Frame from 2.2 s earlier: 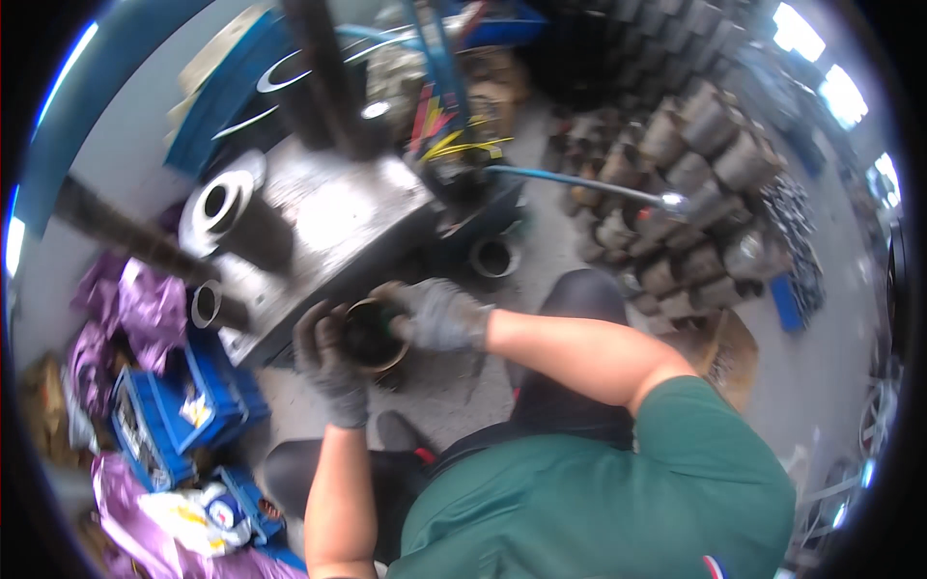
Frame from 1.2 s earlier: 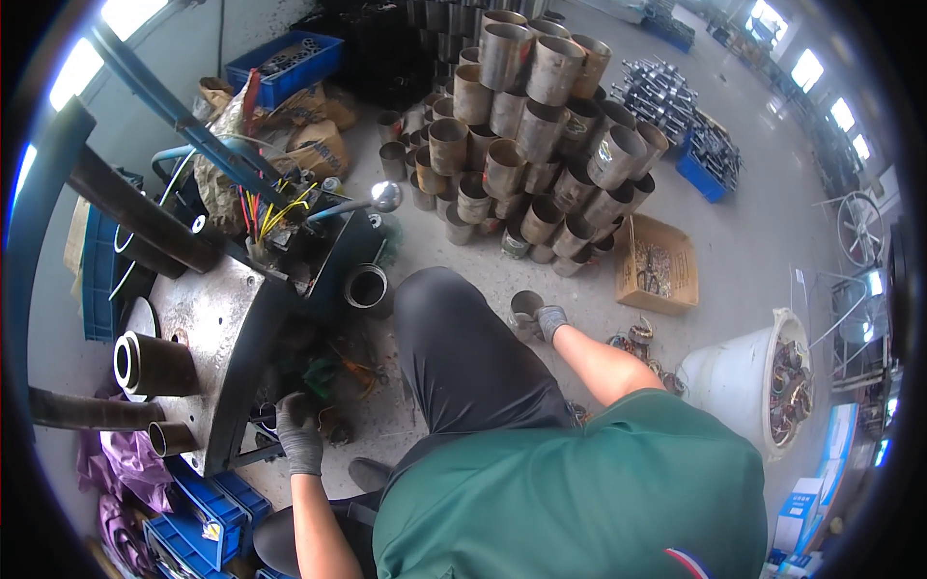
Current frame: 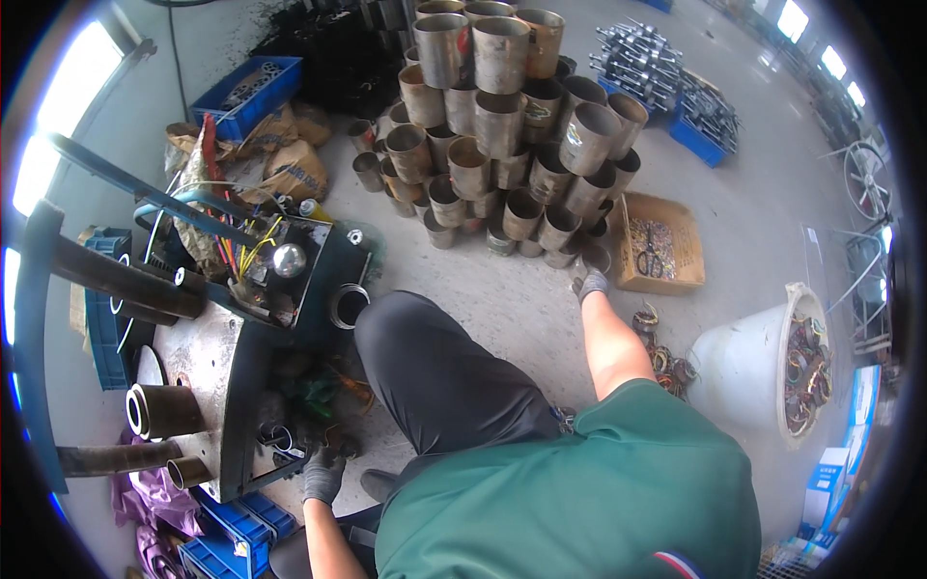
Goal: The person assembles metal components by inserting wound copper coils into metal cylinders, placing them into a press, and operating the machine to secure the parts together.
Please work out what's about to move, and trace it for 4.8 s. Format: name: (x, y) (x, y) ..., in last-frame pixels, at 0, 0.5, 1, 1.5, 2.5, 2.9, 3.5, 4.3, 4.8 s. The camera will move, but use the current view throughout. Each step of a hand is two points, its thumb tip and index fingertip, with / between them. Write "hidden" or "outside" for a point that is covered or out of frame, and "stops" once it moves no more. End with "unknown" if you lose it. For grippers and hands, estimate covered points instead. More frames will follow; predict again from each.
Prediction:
wide dark steel sleeve: (169, 411) (169, 411) (169, 411) (176, 413) (218, 354) (219, 351) (182, 356) (158, 353) (158, 353)
thick-walled steel pusher cylinder: (138, 411) (138, 411) (138, 411) (141, 402) (199, 399) (202, 417) (211, 459) (198, 420) (211, 392)
copper wound stator coil: hidden hidden hidden hidden hidden hidden hidden (190, 451) (210, 438)
left hand: (341, 459)/(335, 453) (297, 445)/(287, 435) (196, 444)/(195, 442) (189, 426)/(189, 424) (201, 404)/(175, 397) (203, 426)/(181, 421) (195, 487)/(192, 481) (203, 445)/(176, 442) (203, 437)/(194, 430)
right hand: (590, 264)/(587, 267) (525, 291)/(524, 294) (315, 295)/(306, 281) (157, 419)/(137, 418) (208, 345)/(195, 308) (208, 345)/(210, 328) (194, 383)/(176, 373) (206, 405)/(202, 396) (216, 384)/(213, 366)

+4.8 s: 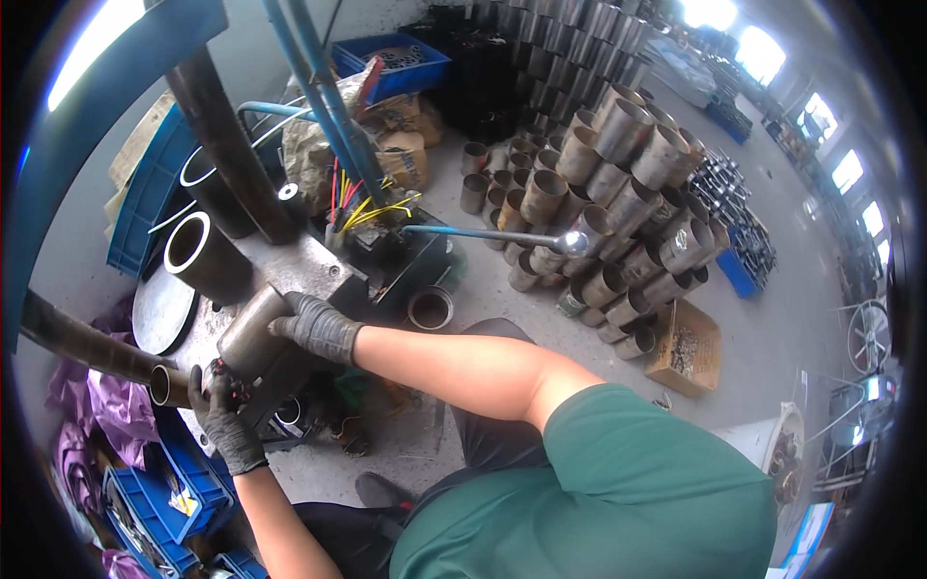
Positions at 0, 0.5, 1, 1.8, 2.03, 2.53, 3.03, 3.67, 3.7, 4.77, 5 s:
thick-walled steel pusher cylinder: (256, 331) (277, 281) (278, 252) stops
copper wound stator coil: (226, 382) (238, 405) (245, 423) (262, 439) (270, 422) (300, 396) (564, 251) (788, 455) (789, 458) (786, 480) (774, 397)
left hand: (221, 378)/(205, 364) (198, 407)/(205, 384) (196, 435)/(204, 384) (212, 467)/(185, 424) (205, 436)/(195, 398) (240, 403)/(223, 376) (234, 394)/(216, 368) (260, 394)/(223, 390) (260, 393)/(223, 389) (229, 379)/(227, 357) (233, 375)/(228, 354)
right hand: (274, 327)/(273, 306) (293, 287)/(296, 255) (280, 324)/(274, 305) (288, 429)/(284, 433) (291, 433)/(272, 407) (318, 407)/(296, 374) (564, 260)/(576, 242) (804, 446)/(794, 461) (801, 449)/(792, 464) (782, 480)/(774, 494) (769, 408)/(767, 410)

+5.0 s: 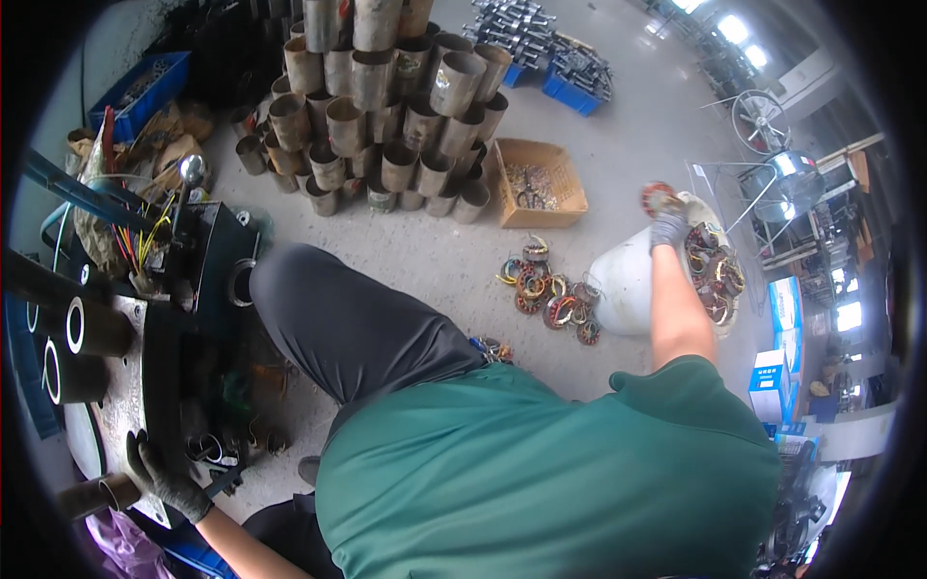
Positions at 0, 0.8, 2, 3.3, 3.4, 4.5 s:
copper wound stator coil: (659, 200) (536, 335) hidden hidden hidden hidden
metal motor casing with wired coil: hidden hidden hidden (630, 545) (633, 543) outside
left hand: (140, 447)/(130, 433) (189, 449)/(179, 436) outside (609, 529)/(610, 538) (609, 528)/(610, 537) outside
right hand: (659, 212)/(658, 215) (534, 335)/(539, 336) (204, 308)/(203, 313) (170, 427)/(174, 431) (174, 421)/(177, 426) (209, 414)/(203, 431)

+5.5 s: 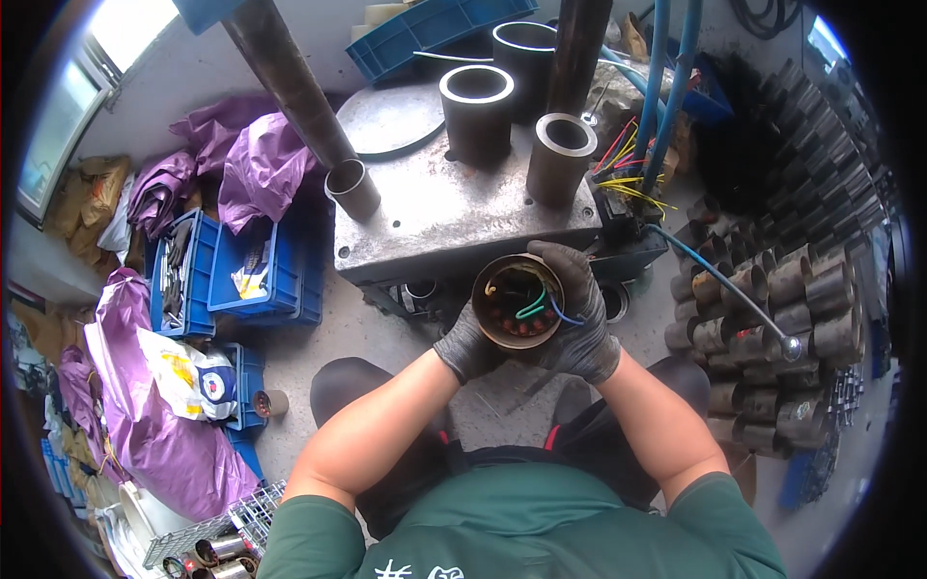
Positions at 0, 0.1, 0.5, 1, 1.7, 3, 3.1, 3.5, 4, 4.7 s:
wide dark steel sleeve: (477, 113) (477, 113) (477, 113) (477, 113) (477, 113) (477, 113) (477, 113) (477, 113) (500, 124) (473, 139)
metal motor casing with wired coil: (517, 303) (532, 285) (533, 265) (560, 271) (603, 235) (480, 35) (490, 43) (482, 46) (500, 47) (467, 53)
left hand: (505, 286)/(531, 277) (507, 274)/(530, 273) (490, 287)/(502, 258) (502, 299)/(495, 255) (541, 267)/(498, 193) (453, 43)/(434, 16) (464, 46)/(443, 16) (464, 51)/(422, 20) (482, 86)/(450, 50) (464, 101)/(411, 81)
right hand: (511, 335)/(541, 248) (514, 342)/(554, 246) (511, 320)/(550, 239) (597, 265)/(552, 244) (576, 240)/(502, 244) (530, 257)/(501, 263) (530, 257)/(499, 262) (525, 262)/(493, 267) (532, 261)/(503, 266) (607, 261)/(564, 238)

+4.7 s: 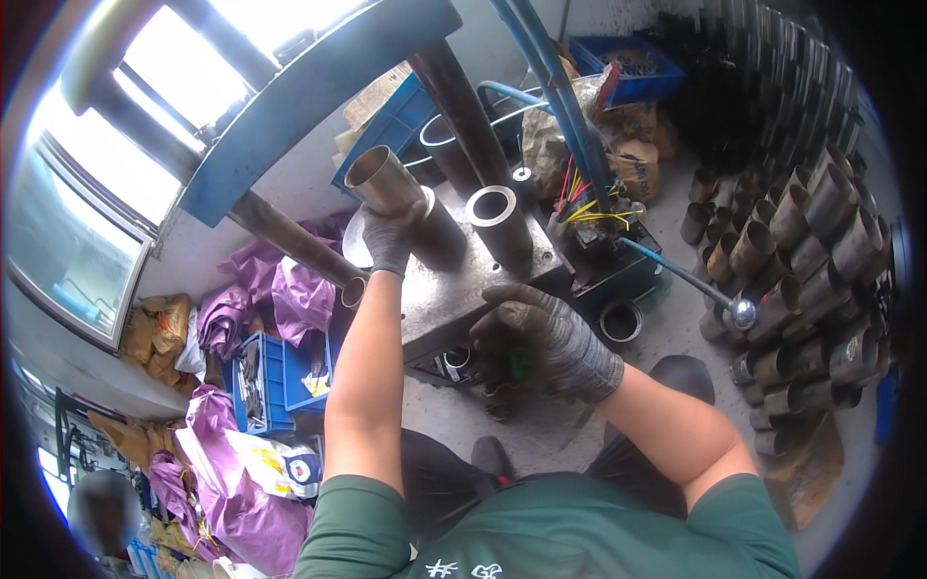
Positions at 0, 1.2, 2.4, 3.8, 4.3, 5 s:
wide dark steel sleeve: (432, 236) (414, 244) stops
thick-walled steel pusher cylinder: (500, 224) (490, 256) (299, 155) (299, 176) stops
metal motor casing with wired coil: (385, 184) (376, 201) stops
small narrow steel tube: (355, 294) (355, 294) (355, 294) (364, 293) (334, 286) (318, 128)
blue lever with ball knob: (681, 271) (667, 258) (636, 184) (663, 233) (646, 189) (667, 284)
left hand: (420, 205)/(379, 201) (524, 258)/(498, 241) (322, 139)/(311, 128) (391, 295)/(359, 300) (365, 272)/(332, 269) (355, 129)/(331, 133)
right hand: (508, 309)/(484, 300) (695, 256)/(696, 245) (604, 113)/(611, 102) (678, 182)/(675, 159) (620, 101)/(626, 96) (681, 372)/(686, 349)

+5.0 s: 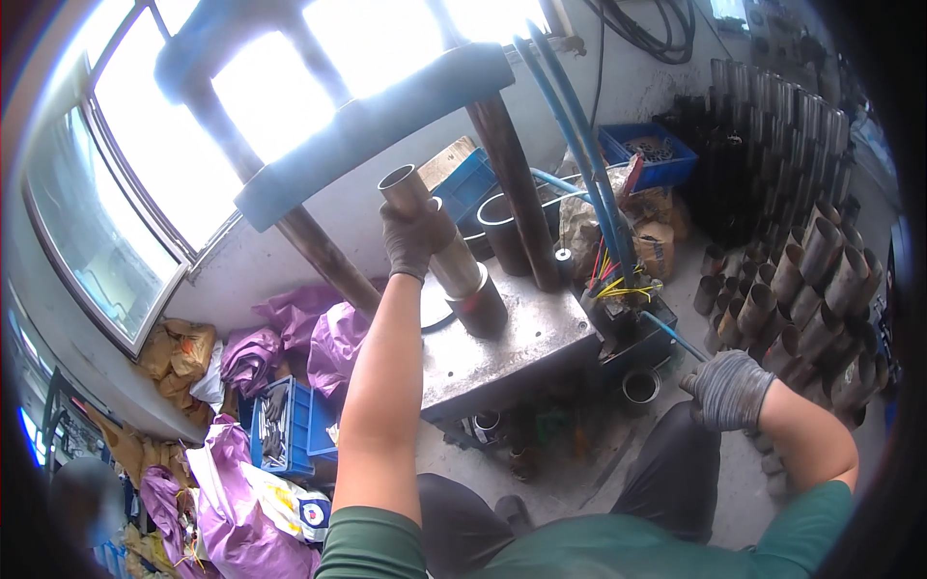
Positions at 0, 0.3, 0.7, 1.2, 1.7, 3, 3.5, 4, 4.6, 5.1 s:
small narrow steel tube: (407, 194) (409, 193) (408, 192) (407, 194) (411, 194) (422, 210) (423, 218) (433, 224) (426, 222) (440, 215)
blue lever with ball knob: (684, 342) (687, 362) (684, 358) (684, 357) (686, 355) (686, 353) (687, 353) (688, 354) (652, 249) (645, 252)
left hand: (431, 200)/(406, 200) (433, 198)/(411, 197) (433, 208)/(414, 198) (434, 199)/(408, 198) (436, 198)/(408, 199) (447, 209)/(416, 209) (452, 219)/(420, 213) (458, 225)/(419, 221) (440, 225)/(409, 218) (427, 220)/(399, 198)
right hand: (698, 408)/(701, 390) (702, 433)/(711, 423) (698, 424)/(712, 422) (699, 418)/(714, 416) stops

